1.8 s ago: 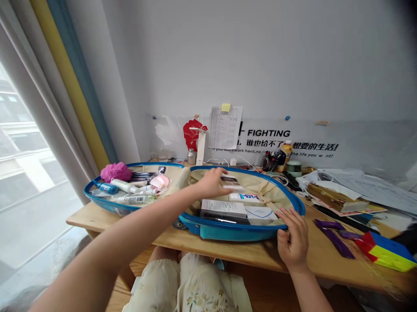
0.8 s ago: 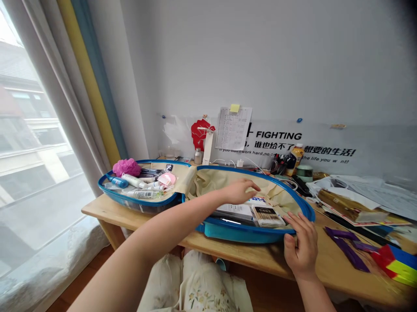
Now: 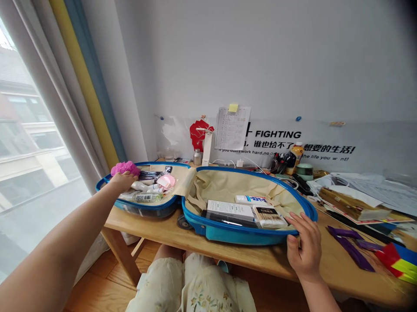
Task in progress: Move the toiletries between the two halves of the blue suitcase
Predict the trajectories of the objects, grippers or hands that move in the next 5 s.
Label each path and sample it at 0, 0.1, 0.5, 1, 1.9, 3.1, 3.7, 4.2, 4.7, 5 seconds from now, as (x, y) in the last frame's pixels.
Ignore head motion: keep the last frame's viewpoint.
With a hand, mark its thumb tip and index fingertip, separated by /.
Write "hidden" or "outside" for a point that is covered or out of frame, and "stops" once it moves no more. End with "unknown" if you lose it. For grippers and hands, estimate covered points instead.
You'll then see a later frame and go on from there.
white spray bottle: (137, 185) (139, 183) (196, 166) (216, 195) hidden (220, 199) stops
clear bottle with label: (143, 198) (143, 198) (143, 198) (143, 198) (143, 198) (153, 187) (219, 184) (218, 190) stops
left hand: (136, 186)/(138, 182) (134, 185)/(138, 181) (188, 171)/(190, 162) (212, 197)/(211, 191) unknown

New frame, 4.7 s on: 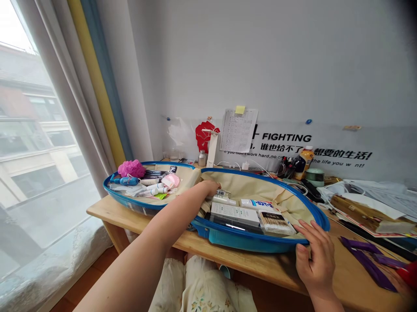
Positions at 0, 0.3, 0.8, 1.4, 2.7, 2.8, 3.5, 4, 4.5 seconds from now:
clear bottle with label: (222, 194) (223, 195) (211, 192) stops
blue bottle: (128, 181) (128, 181) (128, 181) hidden (238, 183) (247, 190) (246, 195) (245, 195) (256, 197)
left hand: (220, 196)/(220, 191) (221, 198)/(220, 194) (223, 184)/(222, 181) unknown

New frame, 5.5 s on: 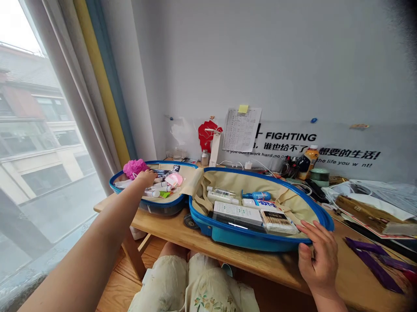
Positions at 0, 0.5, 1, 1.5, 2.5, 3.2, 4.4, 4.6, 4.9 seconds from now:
small pale cosmetic bottle: (155, 178) (167, 156) (229, 184) (228, 188) stops
small peach box: hidden hidden hidden hidden (170, 173) (225, 178) (223, 181) stops
left hand: (158, 182)/(157, 177) (166, 161)/(166, 156) (223, 188)/(224, 183) (223, 190)/(224, 186) (174, 180)/(175, 176) (222, 181)/(221, 175) (171, 175)/(170, 175) (159, 189)/(162, 184) (159, 185)/(162, 180)

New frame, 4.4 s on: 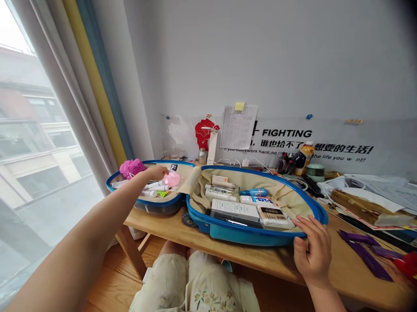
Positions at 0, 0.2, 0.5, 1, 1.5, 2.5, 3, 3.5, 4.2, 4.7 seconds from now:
white tube with orange mark: (154, 185) (158, 184) (157, 181) (216, 182) (220, 185) (218, 188) stops
white squeeze tube: (160, 188) (160, 188) (160, 188) (160, 188) (160, 188) (160, 188) (160, 188) (160, 183) (223, 195) (216, 194)
left hand: (169, 175)/(168, 174) (157, 188)/(160, 183) (157, 184)/(160, 179) (211, 184)/(216, 179) (216, 187)/(216, 181) (200, 163)/(200, 163) (155, 192)/(161, 188) (162, 188)/(162, 185) (215, 198)/(217, 196) (210, 183)/(212, 179)

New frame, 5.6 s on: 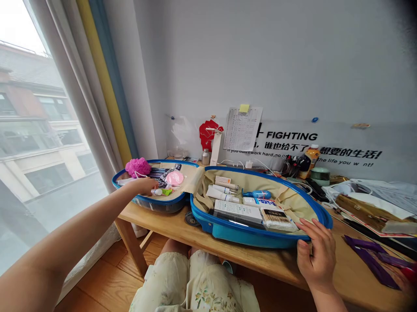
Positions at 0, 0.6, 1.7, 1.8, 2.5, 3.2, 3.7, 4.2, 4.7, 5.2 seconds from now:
small white bottle: (156, 191) (219, 177) hidden hidden hidden hidden hidden hidden hidden hidden
small cosmetic vial: hidden hidden hidden hidden (160, 185) (176, 182) (205, 160) (224, 178) (242, 195) (241, 194)
left hand: (150, 196)/(156, 191) (215, 180)/(219, 175) (215, 180)/(224, 172) (210, 168)/(217, 162) (157, 195)/(163, 190) (176, 190)/(178, 186) (205, 168)/(203, 166) unknown

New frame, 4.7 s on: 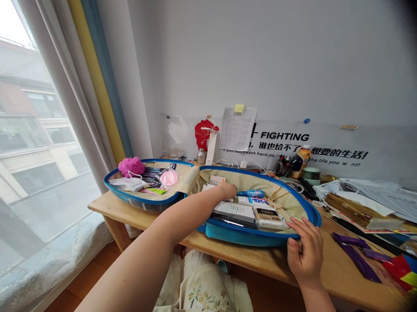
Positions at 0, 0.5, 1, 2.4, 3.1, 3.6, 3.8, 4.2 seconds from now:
flat green and pink packet: (156, 191) (156, 191) hidden (225, 186) (224, 201) stops
left hand: (233, 201)/(233, 196) (234, 195)/(235, 190) (185, 166)/(190, 165) (210, 188)/(215, 182) (218, 194)/(222, 189) (157, 186)/(161, 184) (153, 193)/(156, 190) (156, 190)/(158, 187)

